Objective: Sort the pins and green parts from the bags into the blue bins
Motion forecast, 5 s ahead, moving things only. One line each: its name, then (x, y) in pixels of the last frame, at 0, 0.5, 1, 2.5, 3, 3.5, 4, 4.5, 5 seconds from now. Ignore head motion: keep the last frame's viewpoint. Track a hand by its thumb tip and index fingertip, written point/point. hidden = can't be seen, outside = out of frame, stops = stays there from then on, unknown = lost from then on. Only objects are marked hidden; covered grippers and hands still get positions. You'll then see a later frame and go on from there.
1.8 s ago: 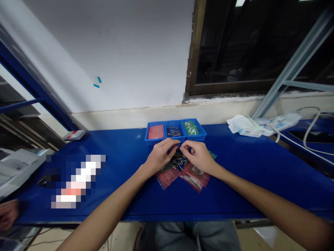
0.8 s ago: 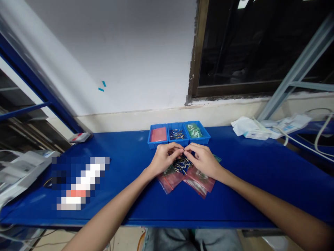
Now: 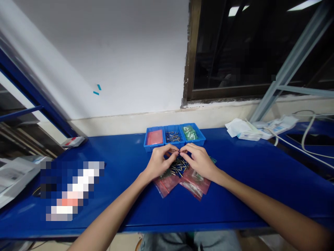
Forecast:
small green bag of parts: (213, 162) (213, 162) (204, 159) (178, 149) (176, 149) (177, 147) (185, 146) (193, 130) (192, 130)
left hand: (178, 153)/(180, 152) (164, 142)/(164, 143) (173, 155)/(175, 155) (173, 150)/(174, 148) (177, 156)/(179, 145) (172, 149)/(174, 138) (179, 150)/(184, 143) (190, 122)/(194, 115) (191, 132)/(189, 129)
right hand: (182, 153)/(180, 155) (181, 137)/(179, 136) (204, 161)/(203, 153) (177, 153)/(179, 154) (178, 151)/(175, 149) (181, 147)/(181, 144) (186, 141)/(184, 139) (200, 126)/(196, 122) (200, 124)/(198, 121)

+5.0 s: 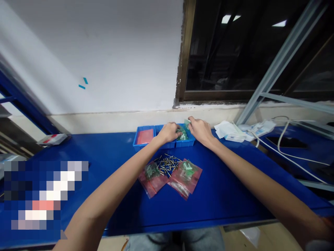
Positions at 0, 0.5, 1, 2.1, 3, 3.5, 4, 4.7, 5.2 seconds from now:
pink zip bag of parts: (153, 182) (153, 182) (153, 182) (151, 182) (139, 170) (161, 144) (165, 143) (165, 144) (170, 144)
left hand: (181, 132)/(180, 129) (171, 128)/(175, 127) (163, 134)/(169, 133) (151, 180)/(153, 163) (134, 159)/(139, 154) (155, 141)/(156, 138) (160, 145)/(152, 152) (161, 147)/(159, 138) (157, 149)/(161, 136)
right hand: (190, 124)/(189, 121) (180, 129)/(175, 129) (177, 134)/(173, 136) (160, 176)/(156, 168) (162, 169)/(157, 161) (170, 155)/(164, 145) (174, 142)/(172, 141) (170, 148)/(174, 141) (172, 144)/(170, 138)

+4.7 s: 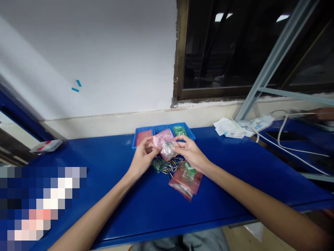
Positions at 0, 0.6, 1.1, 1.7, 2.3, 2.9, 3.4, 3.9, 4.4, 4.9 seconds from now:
pink zip bag of parts: (166, 144) (171, 144) (163, 150) (171, 149) (158, 153) (165, 161) (148, 132) (143, 137) stops
left hand: (162, 147)/(159, 139) (158, 150)/(161, 136) (159, 149)/(162, 147) (169, 161)/(170, 142) (156, 153)/(158, 150) (166, 158)/(170, 151) (144, 139)/(143, 139) (140, 140)/(142, 139) (143, 141)/(146, 139) (154, 146)/(157, 139)
right hand: (171, 148)/(174, 141) (173, 144)/(170, 138) (168, 153)/(164, 142) (172, 146)/(169, 144) (176, 139)/(168, 147) (170, 153)/(169, 154) (148, 125)/(146, 122) (149, 138)/(149, 137) (147, 139)/(149, 137) (179, 140)/(175, 140)

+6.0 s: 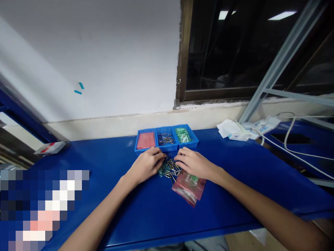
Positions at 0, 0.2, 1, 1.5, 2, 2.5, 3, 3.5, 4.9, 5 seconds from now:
left hand: (164, 159)/(168, 157) (160, 159)/(169, 156) (155, 158)/(159, 157) (166, 156)/(168, 156) (167, 159)/(170, 158) (169, 157)/(173, 155) (169, 155)/(171, 153) (169, 153)/(170, 146) (170, 166)/(173, 162) (170, 166)/(174, 162)
right hand: (177, 162)/(175, 163) (177, 162)/(176, 163) (175, 158)/(172, 158) (170, 156)/(170, 160) (172, 157)/(174, 163) (171, 156)/(169, 156) (174, 150)/(174, 156) (173, 150)/(173, 153) (181, 161)/(180, 160) (179, 161)/(178, 162)

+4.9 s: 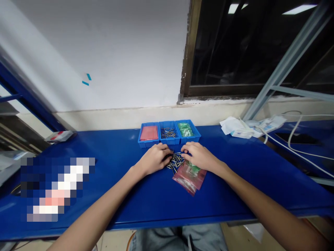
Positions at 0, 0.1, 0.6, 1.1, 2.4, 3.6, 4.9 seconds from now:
small metal pin: hidden hidden hidden hidden (164, 152) (170, 141) (170, 144)
left hand: (171, 157)/(174, 154) (172, 157)/(175, 155) (174, 156)/(177, 156) (168, 152)/(173, 152) (162, 154)/(162, 154) (168, 142)/(172, 136) (171, 144)/(174, 136)
right hand: (183, 154)/(181, 153) (180, 154)/(180, 155) (180, 153)/(178, 154) (178, 153)/(174, 152) (173, 152)/(169, 151) (172, 142)/(173, 150) (172, 144)/(174, 150)

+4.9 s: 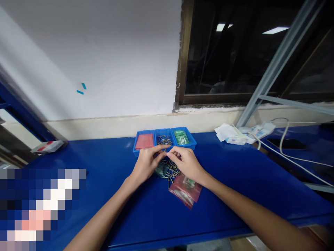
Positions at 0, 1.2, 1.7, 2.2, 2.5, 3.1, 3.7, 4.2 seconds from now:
left hand: (168, 153)/(171, 145) (166, 159)/(168, 160) (165, 158)/(166, 162) (160, 157)/(166, 156) (168, 156)/(167, 155) (167, 156)/(170, 153) (169, 154)/(171, 152) (167, 156)/(171, 154)
right hand: (169, 153)/(172, 160) (175, 158)/(176, 159) (175, 157)/(174, 160) (173, 157)/(172, 158) (172, 156)/(170, 158) (172, 154)/(172, 161) (169, 156)/(168, 158) (169, 157)/(170, 161)

